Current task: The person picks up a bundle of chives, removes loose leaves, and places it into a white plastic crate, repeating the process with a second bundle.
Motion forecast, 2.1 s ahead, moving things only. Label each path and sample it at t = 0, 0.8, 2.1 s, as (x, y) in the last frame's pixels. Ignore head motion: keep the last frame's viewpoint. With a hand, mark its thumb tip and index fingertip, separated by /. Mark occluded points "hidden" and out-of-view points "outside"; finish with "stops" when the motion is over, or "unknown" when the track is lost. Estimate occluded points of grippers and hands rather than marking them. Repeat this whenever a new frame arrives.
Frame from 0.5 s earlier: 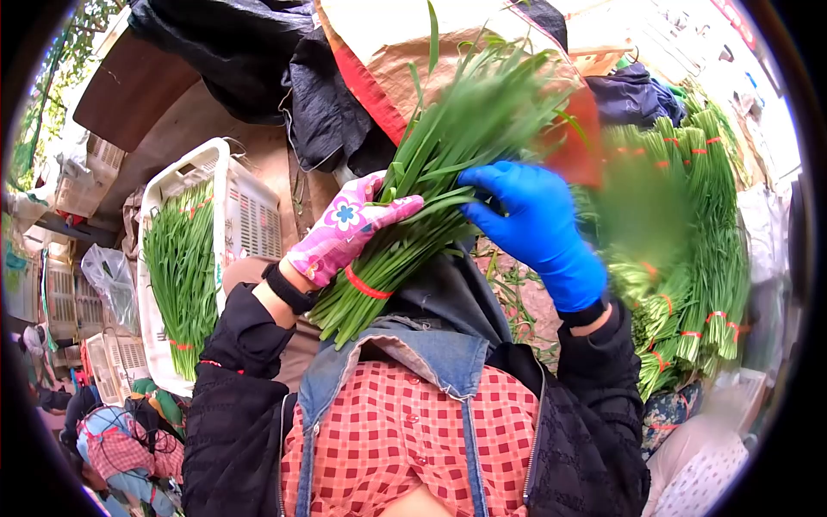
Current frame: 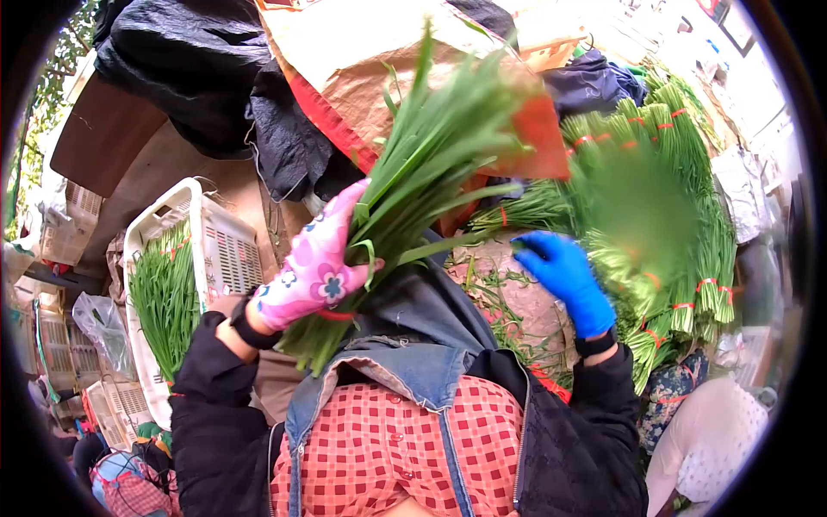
bundle of green chives with red band: (403, 194) (439, 231) (441, 242)
left hand: (372, 258)/(367, 178) (418, 299)/(460, 279) (385, 281)/(347, 189)
right hand: (515, 250)/(523, 236) (591, 257)/(607, 241) (438, 281)/(451, 260)

